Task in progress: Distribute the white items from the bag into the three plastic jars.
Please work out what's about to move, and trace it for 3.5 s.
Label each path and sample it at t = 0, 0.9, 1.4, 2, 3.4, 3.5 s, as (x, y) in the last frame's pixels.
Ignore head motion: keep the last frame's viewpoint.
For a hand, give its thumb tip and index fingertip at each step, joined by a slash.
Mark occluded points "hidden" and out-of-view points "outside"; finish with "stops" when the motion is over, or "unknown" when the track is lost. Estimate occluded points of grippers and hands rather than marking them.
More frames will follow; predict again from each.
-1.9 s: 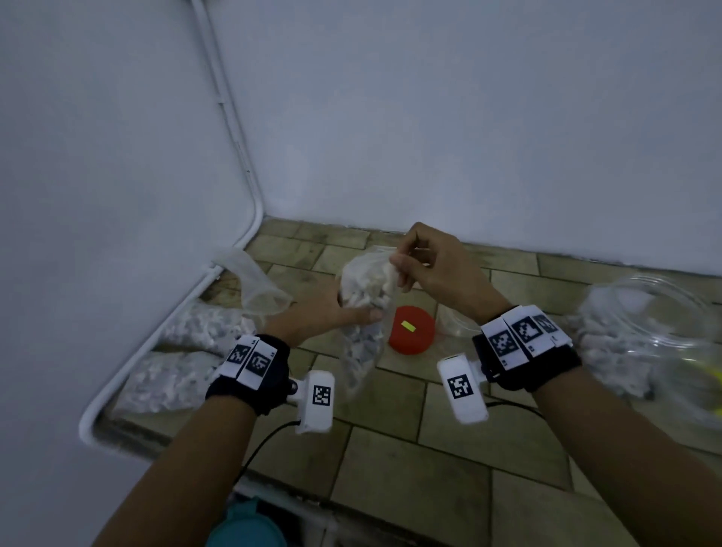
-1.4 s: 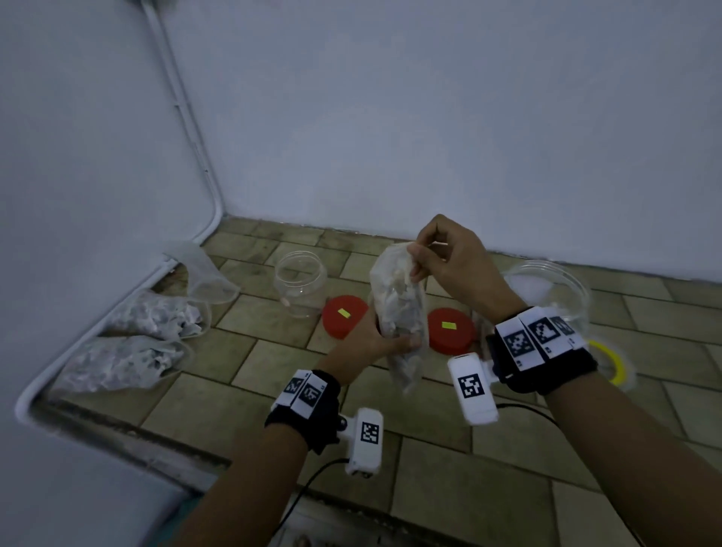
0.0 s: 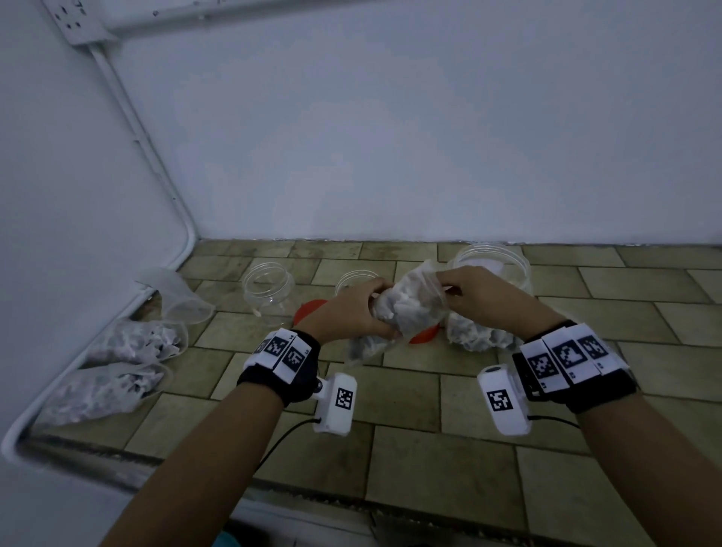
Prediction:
translucent plastic bag: (406, 307) (375, 305) (365, 312) (406, 299) (426, 290) (427, 292)
left hand: (401, 335)/(398, 298) (369, 318)/(366, 268) (366, 327)/(359, 282) (405, 318)/(401, 292) (430, 314)/(422, 285) (429, 316)/(422, 286)
right hand: (445, 297)/(441, 301) (389, 316)/(380, 290) (376, 327)/(364, 294) (434, 275)/(418, 252) (465, 267)/(460, 276) (464, 274)/(457, 285)

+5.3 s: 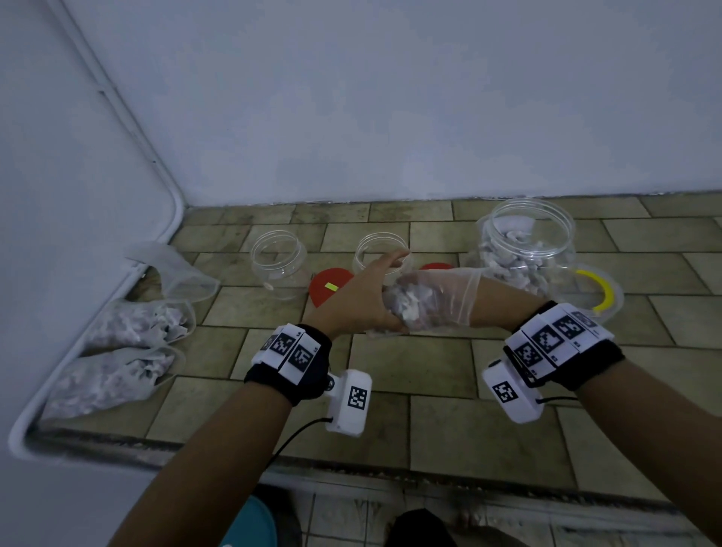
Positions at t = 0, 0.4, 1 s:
left hand: (411, 331)/(407, 253) (408, 335)/(409, 254) (410, 339)/(406, 294)

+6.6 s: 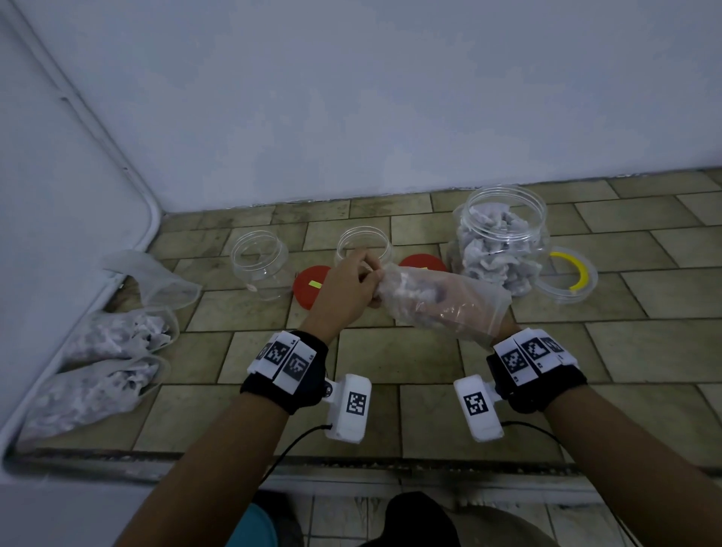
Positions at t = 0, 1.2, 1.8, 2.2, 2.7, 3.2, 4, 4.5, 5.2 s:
translucent plastic bag: (442, 301) (382, 289) (392, 269) (397, 270) (394, 278) (344, 288) (152, 251) (178, 261) (192, 264)
translucent plastic bag: (120, 336) (120, 336) (120, 336) (120, 336) (120, 336) (120, 336) (120, 336) (124, 324) (94, 308)
handful of white wrapped items: hidden (470, 218) (488, 220) hidden hidden hidden hidden hidden hidden
left hand: (380, 268)/(379, 271) (378, 304)/(375, 277) (393, 279)/(393, 265) (404, 279)/(400, 265) (402, 288)/(395, 267) (354, 298)/(347, 280) (127, 327)/(106, 320) (110, 324)/(103, 327) (66, 284)/(65, 283)

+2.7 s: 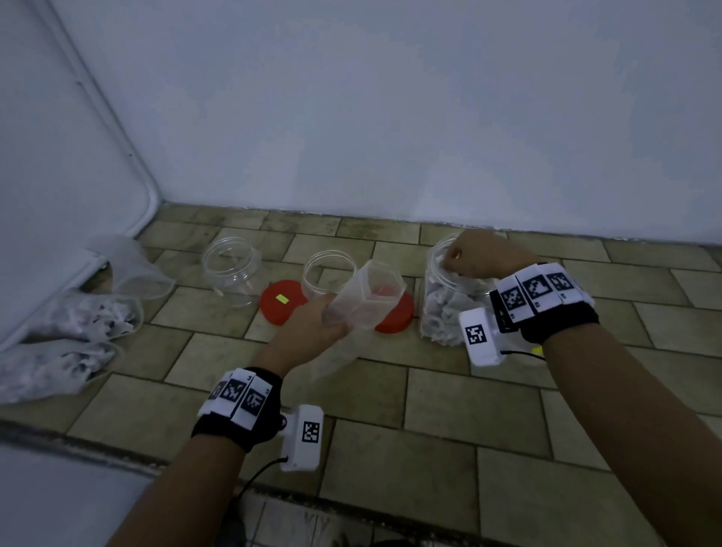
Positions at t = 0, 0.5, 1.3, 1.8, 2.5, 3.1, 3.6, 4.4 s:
translucent plastic bag: (359, 307) (304, 309) (124, 242) (160, 252) (175, 259) stops
translucent plastic bag: (86, 316) (86, 316) (86, 316) (87, 308) (58, 290) (87, 265) (215, 269) (376, 334)
left hand: (353, 323)/(354, 299) (297, 326)/(297, 306) (85, 313)/(67, 303) (74, 306)/(65, 309) (31, 264)/(31, 262) (105, 306)/(80, 241) (222, 306)/(212, 267) (372, 365)/(369, 299)
right hand: (448, 260)/(467, 276) (376, 259)/(368, 226) (122, 238)/(114, 227) (165, 286)/(160, 284) (82, 260)/(86, 264) (75, 216)/(58, 221) (221, 244)/(221, 244) (386, 348)/(373, 321)

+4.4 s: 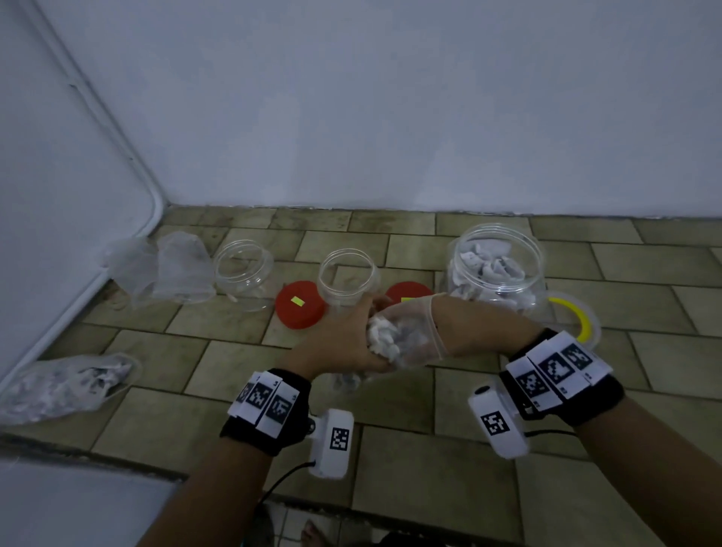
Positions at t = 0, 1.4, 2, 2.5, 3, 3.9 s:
translucent plastic bag: (400, 336) (330, 331) (268, 326) (297, 342) (302, 355) (291, 333)
handful of white wrapped items: hidden (354, 275) (336, 293) stops
left hand: (400, 372)/(391, 300) (339, 364)/(331, 335) (277, 345)/(274, 330) (289, 382)/(287, 326) (279, 375)/(278, 319) (269, 371)/(277, 344)
right hand: (413, 351)/(396, 322) (342, 276)/(330, 263) (324, 244)/(314, 252) unknown

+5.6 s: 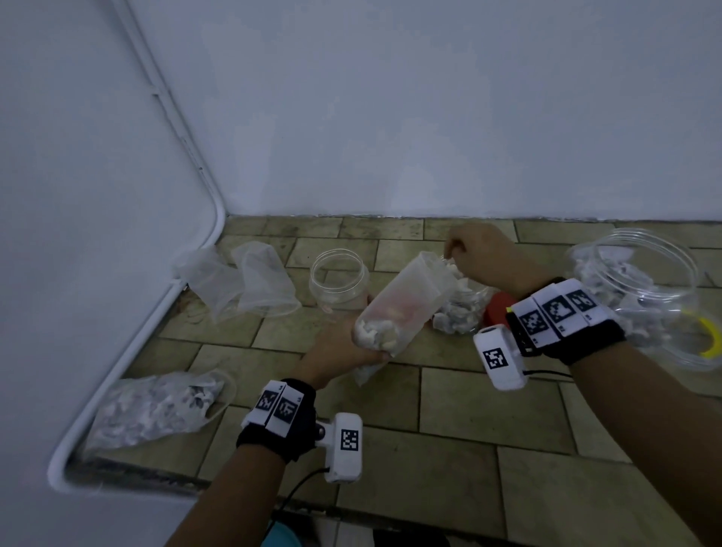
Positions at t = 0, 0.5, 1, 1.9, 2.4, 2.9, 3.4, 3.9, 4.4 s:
translucent plastic bag: (402, 308) (419, 346) (413, 363) (408, 369) (406, 365) (388, 362) (385, 354) (378, 325) (386, 316)
handful of white wrapped items: hidden hidden hidden hidden hidden hidden (396, 344) (418, 294) (437, 273)
left hand: (396, 359)/(385, 324) (383, 379)/(385, 333) (354, 378)/(358, 349) (340, 379)/(349, 358) (336, 382)/(348, 361) (326, 376)/(333, 354) (369, 383)/(368, 347) (361, 362)/(355, 350) (371, 341)/(364, 333)

